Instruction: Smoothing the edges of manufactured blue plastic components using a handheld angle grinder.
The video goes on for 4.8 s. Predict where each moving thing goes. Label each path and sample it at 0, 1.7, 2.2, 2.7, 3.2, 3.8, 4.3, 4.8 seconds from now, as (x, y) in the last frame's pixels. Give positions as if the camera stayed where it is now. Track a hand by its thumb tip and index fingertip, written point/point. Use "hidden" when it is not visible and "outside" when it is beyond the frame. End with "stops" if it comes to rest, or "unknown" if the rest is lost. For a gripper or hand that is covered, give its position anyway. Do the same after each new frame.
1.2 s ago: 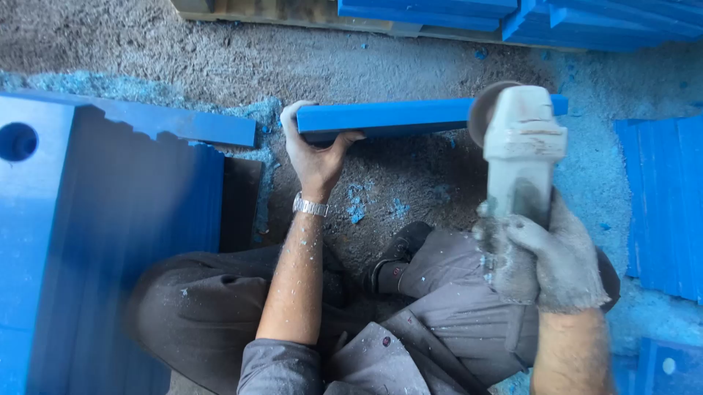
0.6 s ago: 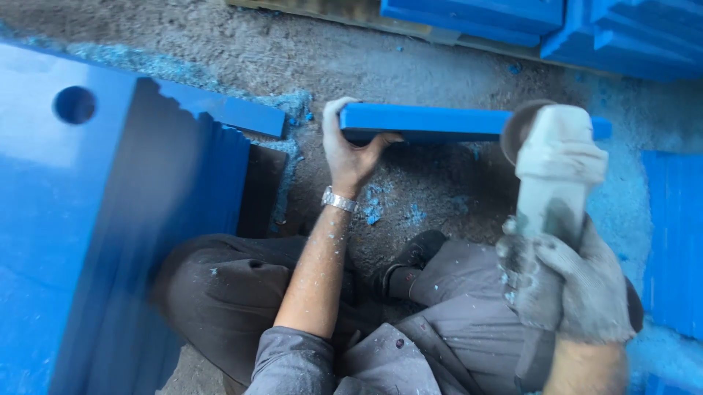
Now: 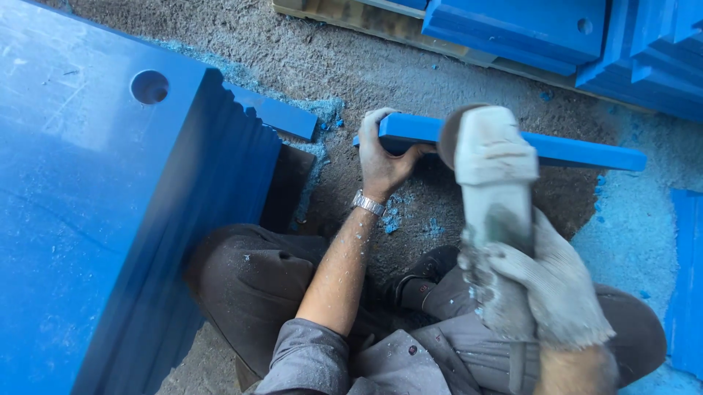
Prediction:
blue plastic plate with corner holes: (533, 149) (591, 166) (583, 155) (575, 148) (441, 132) (446, 140) (467, 146) (461, 152)
grey angle grinder: (497, 208) outside outside outside outside outside (649, 258) (616, 256)
left hand: (430, 146)/(392, 112) (640, 186)/(639, 140) (656, 180)/(652, 127) (540, 141)/(536, 101) (528, 165)/(579, 119) (559, 175)/(579, 162) (404, 118)/(379, 79) (399, 123)/(362, 80)
right hand: (487, 250)/(494, 204) outside unknown

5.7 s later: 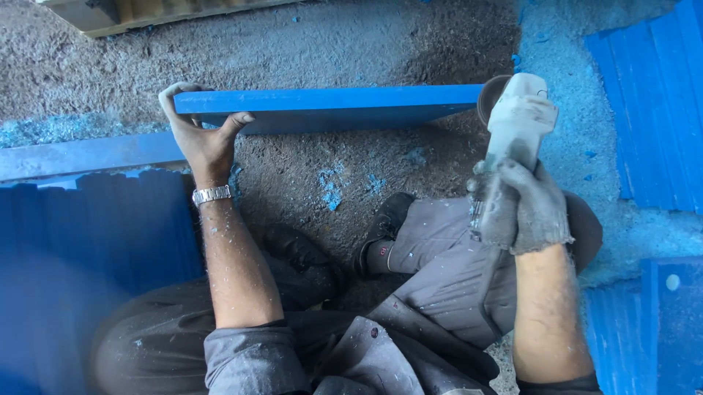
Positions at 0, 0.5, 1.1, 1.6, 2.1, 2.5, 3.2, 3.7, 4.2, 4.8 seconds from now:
blue plastic plate with corner holes: (335, 110) (333, 114) (327, 113) (341, 107) (351, 108) (351, 112) (357, 119) (397, 84) (301, 91) (362, 87)
grey angle grinder: (511, 151) (295, 155) (342, 154) (304, 167) (245, 190) (257, 189) (601, 137) (605, 134) (614, 132) (590, 138)
left hand: (254, 115)/(190, 89) (252, 120)/(192, 96) (254, 130)/(199, 114) (252, 130)/(206, 113) (260, 129)/(213, 110) (227, 134)/(221, 115) (267, 141)/(230, 124) (368, 69)/(305, 37) (423, 63)/(427, 18) (375, 92)/(332, 39)
right hand: (499, 169)/(494, 146) (292, 184)/(305, 147) (338, 180)/(336, 146) (293, 200)/(297, 165) (239, 206)/(241, 188) (251, 191)/(254, 189) (632, 130)/(598, 114) (640, 135)/(606, 116) (652, 137)/(613, 117) (604, 159)/(566, 130)

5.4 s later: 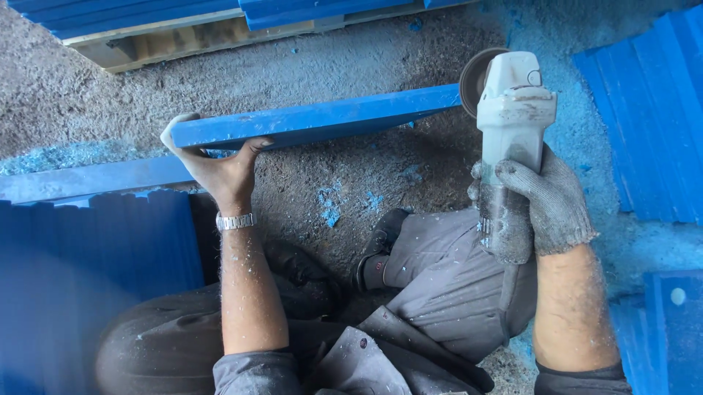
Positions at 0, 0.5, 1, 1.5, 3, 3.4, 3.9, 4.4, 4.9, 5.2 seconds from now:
blue plastic plate with corner holes: (326, 118) (321, 119) (318, 117) (322, 116) (322, 110) (330, 113) (353, 105) (336, 125) (348, 138) (363, 114)
grey angle grinder: (511, 148) (423, 150) (477, 159) (466, 161) (332, 170) (261, 175) (309, 192) (437, 186) (584, 180) (591, 172)
left hand: (266, 140)/(189, 118) (267, 139)/(188, 117) (269, 138)/(188, 116) (271, 136)/(195, 119) (269, 129)/(201, 110) (265, 129)/(200, 109) (269, 126)/(216, 108) (280, 144)/(213, 126) (277, 159)/(239, 140) (296, 139)/(245, 120)
right hand: (503, 172)/(502, 137) (417, 183)/(420, 150) (466, 182)/(460, 151) (464, 179)/(450, 153) (316, 198)/(321, 165) (259, 210)/(268, 171) (308, 211)/(305, 183) (443, 188)/(420, 173) (607, 182)/(571, 157) (621, 186)/(577, 164)

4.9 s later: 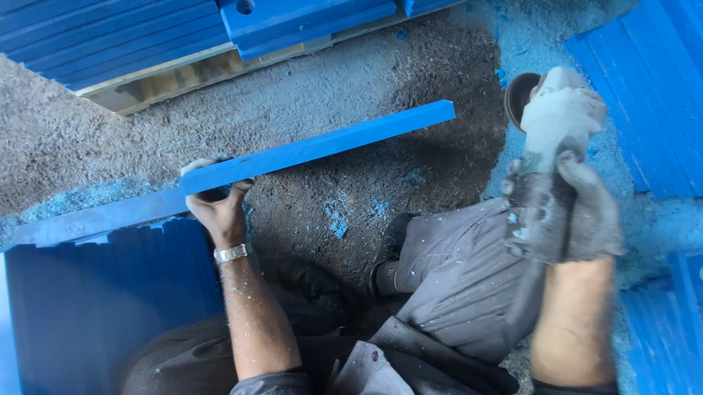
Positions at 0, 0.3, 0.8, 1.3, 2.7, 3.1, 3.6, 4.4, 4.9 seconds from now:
blue plastic plate with corner holes: (319, 147) (326, 122) (265, 114) (289, 115) (301, 119) (299, 119) (297, 119) (294, 122) (290, 127)
grey angle grinder: (549, 162) (552, 154) (554, 152) (526, 151) (478, 90) (477, 89) (473, 98) (430, 112) (399, 123)
left hand: (251, 175)/(212, 160) (261, 154)/(211, 141) (344, 90)/(329, 47) (407, 93)/(405, 60) (297, 123)/(251, 117) (298, 124)/(253, 123) stops
right hand: (567, 162)/(536, 140) (580, 165)/(541, 147) (581, 164)/(545, 146) (543, 164)/(510, 142) (471, 72)/(464, 83) (468, 73)/(466, 81) (461, 81)/(460, 88) (416, 108)/(420, 111) (382, 123)/(387, 126)

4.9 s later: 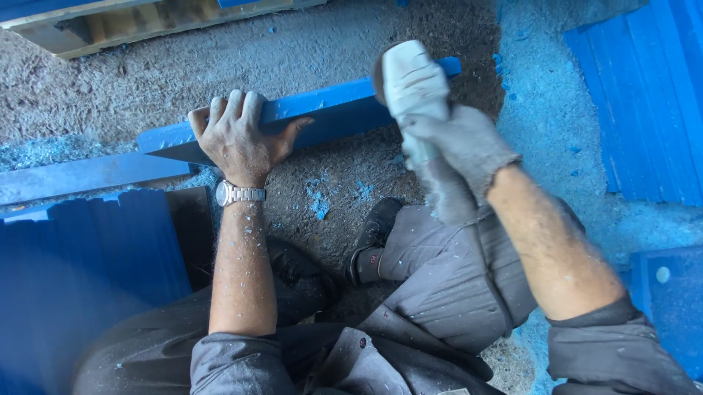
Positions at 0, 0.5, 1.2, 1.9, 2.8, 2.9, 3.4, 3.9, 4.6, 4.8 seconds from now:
blue plastic plate with corner holes: (302, 117) (301, 121) (307, 121) (317, 126) (318, 123) (318, 121) (314, 123) (324, 122) (324, 128) (320, 128)
grey angle grinder: (426, 126) (438, 126) (399, 137) (319, 164) (264, 182) (301, 175) (212, 195) (207, 195) (223, 216) (314, 194)
left hand: (312, 116)/(259, 110) (311, 119)/(259, 110) (284, 128)/(255, 102) (226, 150)/(164, 139) (227, 151)/(170, 138) (228, 151)/(171, 139) (218, 147)/(167, 136) (218, 149)/(167, 135) (192, 155)/(186, 138) (235, 161)/(179, 147)
right hand: (411, 125)/(410, 127) (419, 122)/(418, 123) (379, 130)/(383, 132) (299, 158)/(306, 156) (241, 184)/(258, 178) (275, 174)/(287, 171) (180, 204)/(205, 191) (184, 197)/(204, 187) (200, 201)/(219, 207) (302, 175)/(298, 192)

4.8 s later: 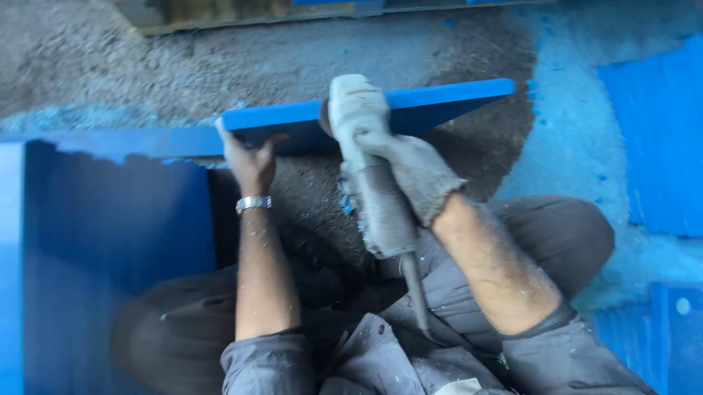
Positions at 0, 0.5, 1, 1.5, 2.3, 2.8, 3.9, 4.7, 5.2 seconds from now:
blue plastic plate with corner holes: (368, 113) (360, 116) (358, 121) (357, 110) (346, 104) (319, 120) (371, 107) (335, 140) (88, 357)
grey angle grinder: (368, 162) (619, 153) (604, 166) (632, 157) (502, 157) (502, 143) (484, 158) stops
left hand: (285, 133)/(238, 114) (282, 132)/(228, 120) (226, 144)/(221, 124) (228, 125)/(208, 108) (214, 117)/(200, 111) (204, 138)/(179, 128) (204, 137)/(214, 122) (363, 326)/(330, 286) outside
right hand: (365, 139)/(354, 158) (639, 126)/(605, 110) (631, 147)/(608, 123) (661, 151)/(620, 131) (483, 174)/(520, 154) (478, 165)/(515, 141) (532, 40)/(502, 66) (426, 142)/(420, 142) (247, 138)/(274, 125)

